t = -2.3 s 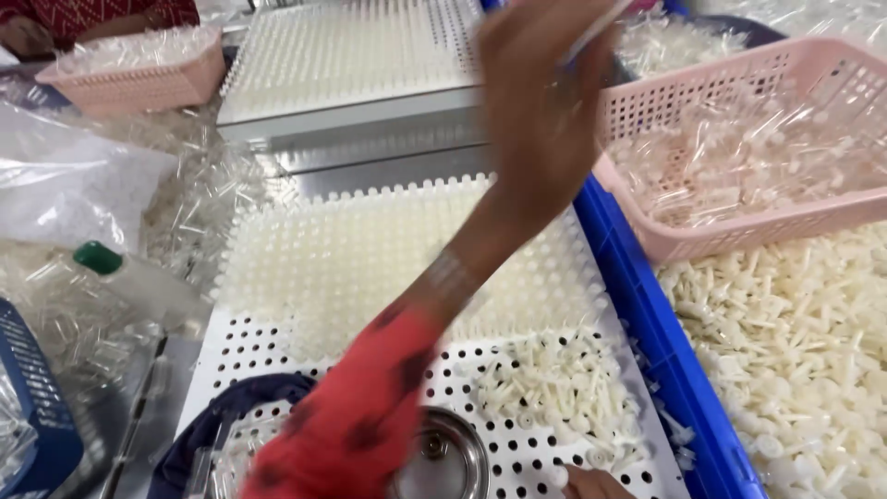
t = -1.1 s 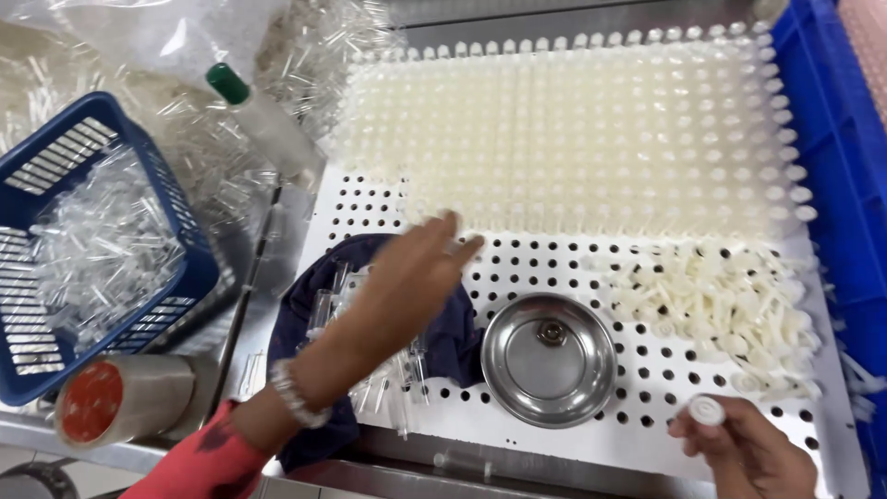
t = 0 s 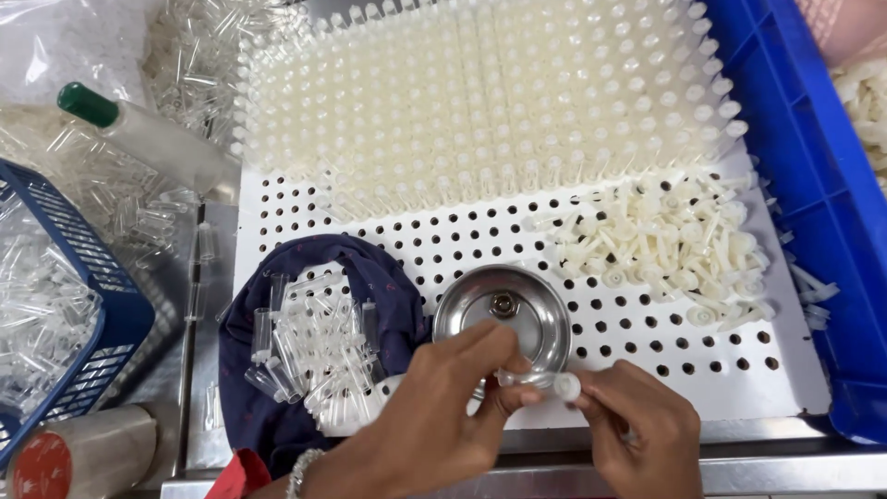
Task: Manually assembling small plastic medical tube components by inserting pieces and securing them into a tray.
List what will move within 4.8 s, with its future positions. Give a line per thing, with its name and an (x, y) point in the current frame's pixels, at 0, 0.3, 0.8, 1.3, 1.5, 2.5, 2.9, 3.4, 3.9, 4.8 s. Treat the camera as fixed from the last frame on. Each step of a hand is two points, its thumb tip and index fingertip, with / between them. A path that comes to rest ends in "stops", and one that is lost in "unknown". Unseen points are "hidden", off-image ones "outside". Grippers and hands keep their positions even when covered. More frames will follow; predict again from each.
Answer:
white plastic spike cap: (567, 387) (546, 427) (255, 208) hidden hidden hidden hidden hidden hidden hidden
clear plastic tube: (527, 380) (528, 420) (230, 202) hidden hidden hidden hidden hidden hidden hidden
white plastic spike cap: hidden hidden hidden (742, 314) (760, 316) (652, 359) (565, 384) (541, 448) (263, 184) hidden
clear plastic tube: hidden hidden hidden hidden hidden hidden (520, 385) (507, 434) (191, 196) hidden
left hand: (511, 392)/(511, 378) (483, 416)/(499, 414) (255, 222)/(266, 211) (285, 255)/(289, 253) (339, 278)/(331, 271) (481, 335)/(527, 325) (501, 388)/(516, 374) (490, 439)/(507, 442) (291, 249)/(287, 236) (275, 151)/(286, 154)
right hand: (583, 386)/(576, 368) (562, 430)/(557, 437) (680, 403)/(673, 358) (758, 340)/(759, 340) (768, 340)/(769, 333) (645, 362)/(674, 350) (583, 393)/(570, 378) (551, 436)/(554, 459) (662, 391)/(658, 371) (695, 353)/(715, 353)

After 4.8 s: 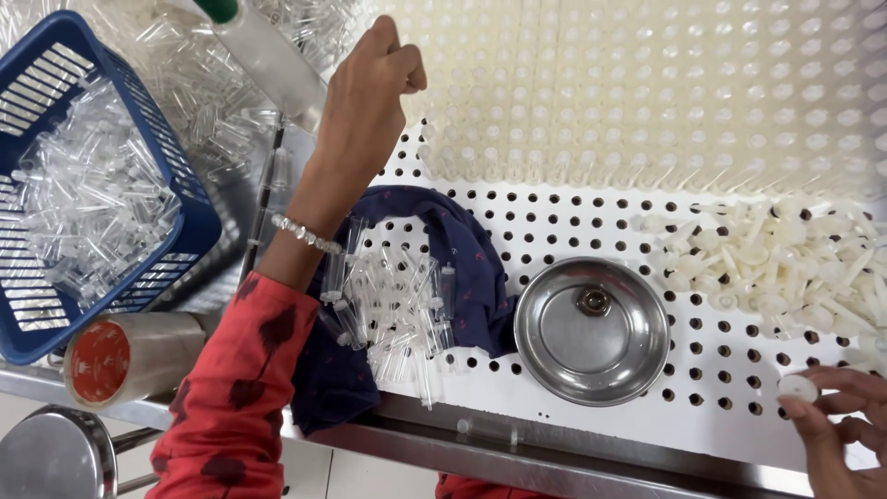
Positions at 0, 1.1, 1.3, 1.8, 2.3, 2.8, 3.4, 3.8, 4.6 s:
white plastic spike cap: (796, 391) (749, 386) (753, 382) (762, 414) (646, 417) (615, 480) (358, 101) hidden hidden
clear plastic tube: hidden (505, 205) (566, 230) (621, 310) (632, 411) (597, 467) (348, 113) hidden hidden
white plastic spike cap: hidden hidden hidden hidden hidden hidden hidden (822, 369) (765, 379)
left hand: (393, 78)/(405, 83) (502, 219)/(523, 198) (547, 232)/(572, 221) (574, 326)/(642, 323) (616, 418)/(617, 406) (575, 442)/(604, 460) (341, 95)/(350, 83) (385, 205)/(360, 220) (427, 198)/(440, 194)
right hand: (787, 387)/(811, 393) (758, 390)/(765, 377) (762, 394)/(778, 381) (755, 420)/(720, 408) (671, 420)/(662, 396) (618, 485)/outside (868, 377)/(839, 357) (827, 384)/(822, 372) (782, 393)/(790, 376)

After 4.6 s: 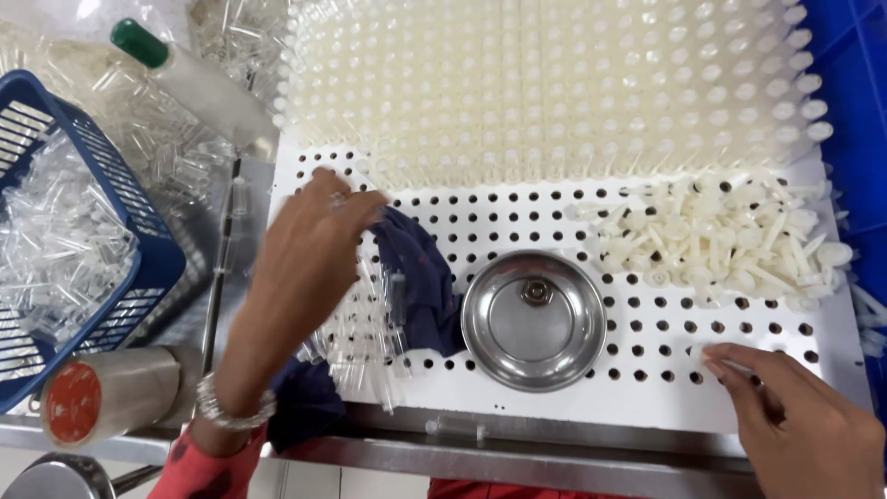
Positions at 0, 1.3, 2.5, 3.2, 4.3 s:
white plastic spike cap: (707, 356) (593, 395) (292, 152) hidden hidden
clear plastic tube: (337, 201) (555, 396) (289, 165) hidden hidden
white plastic spike cap: hidden hidden hidden (722, 354) (737, 386)
left hand: (362, 217)/(376, 211) (551, 405)/(556, 386) (278, 148)/(285, 142) (318, 266)/(282, 280) (523, 329)/(581, 314)
right hand: (723, 368)/(730, 351) (614, 402)/(605, 377) (723, 303)/(742, 301) (701, 353)/(737, 340) (729, 393)/(702, 381)

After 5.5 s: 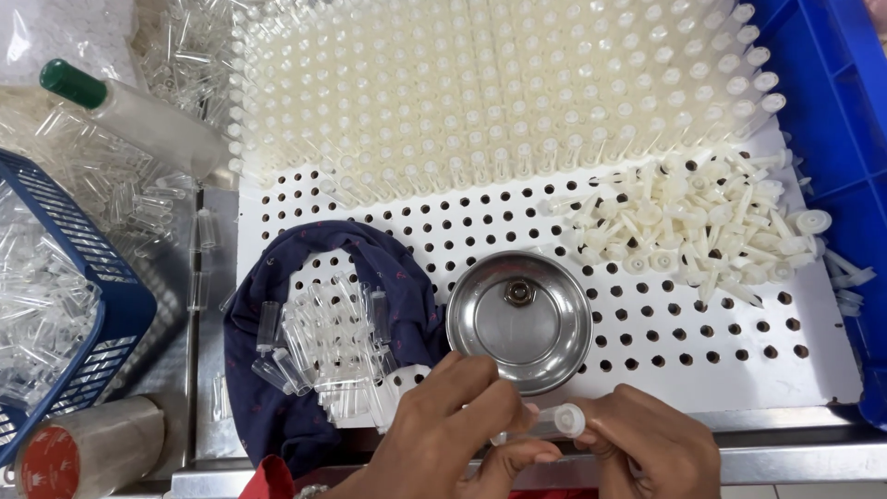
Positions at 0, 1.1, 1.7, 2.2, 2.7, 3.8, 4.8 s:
white plastic spike cap: (570, 419) (240, 166) hidden hidden hidden hidden hidden
clear plastic tube: (538, 419) (242, 180) hidden hidden hidden hidden hidden
white plastic spike cap: hidden hidden hidden (737, 303) (754, 331) hidden (659, 341)
left hand: (546, 450)/(509, 429) (239, 171)/(245, 165) (263, 332)/(246, 325) (271, 325)/(250, 318) (266, 322)/(245, 317) (255, 319)/(246, 304) (511, 353)/(562, 310)
right hand: (602, 419)/(579, 405) (756, 307)/(762, 289) (735, 311)/(751, 304) (717, 318)/(740, 294) (727, 320)/(738, 314) (725, 309)/(720, 297) (665, 348)/(642, 338)

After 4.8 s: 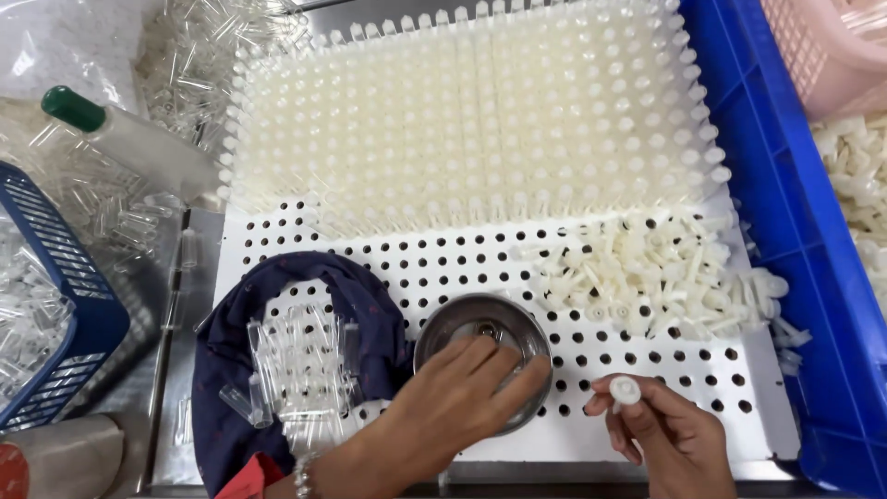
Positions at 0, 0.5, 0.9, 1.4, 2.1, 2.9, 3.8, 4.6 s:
white plastic spike cap: (625, 391) (577, 414) (554, 448) (365, 291) hidden hidden hidden hidden
clear plastic tube: hidden (518, 372) (535, 443) (329, 284) hidden hidden hidden hidden
white plastic spike cap: hidden hidden hidden hidden hidden hidden (561, 429) (296, 279)
clear plastic tube: hidden hidden hidden hidden hidden (494, 333) (525, 433) (251, 286)
left hand: (481, 397)/(530, 360) (489, 388)/(531, 348) (515, 446)/(520, 436) (346, 315)/(348, 311) (294, 313)/(327, 305) (454, 331)/(490, 304) (531, 448)/(517, 431) (297, 295)/(299, 284)
right hand: (630, 398)/(611, 387) (587, 423)/(587, 402) (581, 450)/(564, 431) (619, 433)/(618, 405) (651, 345)/(660, 332) (613, 364)/(633, 350) (580, 426)/(574, 407) (625, 349)/(647, 338)

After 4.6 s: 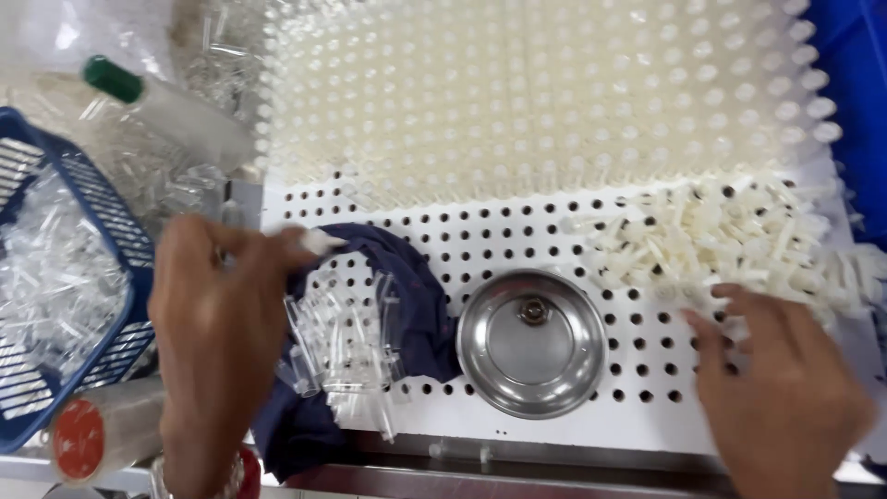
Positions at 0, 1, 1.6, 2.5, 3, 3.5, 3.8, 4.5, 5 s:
white plastic spike cap: hidden (709, 368) (675, 385) (579, 455) (532, 424) hidden hidden hidden hidden
clear plastic tube: hidden (354, 251) (435, 326) (557, 439) (499, 408) hidden hidden hidden hidden
white plastic spike cap: hidden hidden hidden hidden hidden (682, 313) (723, 325) (680, 364) (626, 386)
clear plastic tube: hidden hidden (384, 321) (384, 321) (384, 321) (384, 321) (394, 315) (476, 313) (552, 311)
left hand: (319, 260)/(320, 249) (369, 262)/(401, 233) (514, 376)/(573, 357) (520, 435)/(554, 449) (450, 369)/(462, 380) (321, 169)/(324, 150) (397, 294)/(381, 286) (507, 325)/(545, 305) (521, 325)/(551, 302)
right hand: (676, 325)/(704, 314) (727, 362)/(730, 357) (685, 395)/(696, 377) (587, 455)/(582, 458) (598, 449)/(591, 447) (704, 330)/(721, 327) (770, 359)/(771, 349) (699, 376)/(705, 363) (642, 398)/(637, 370)

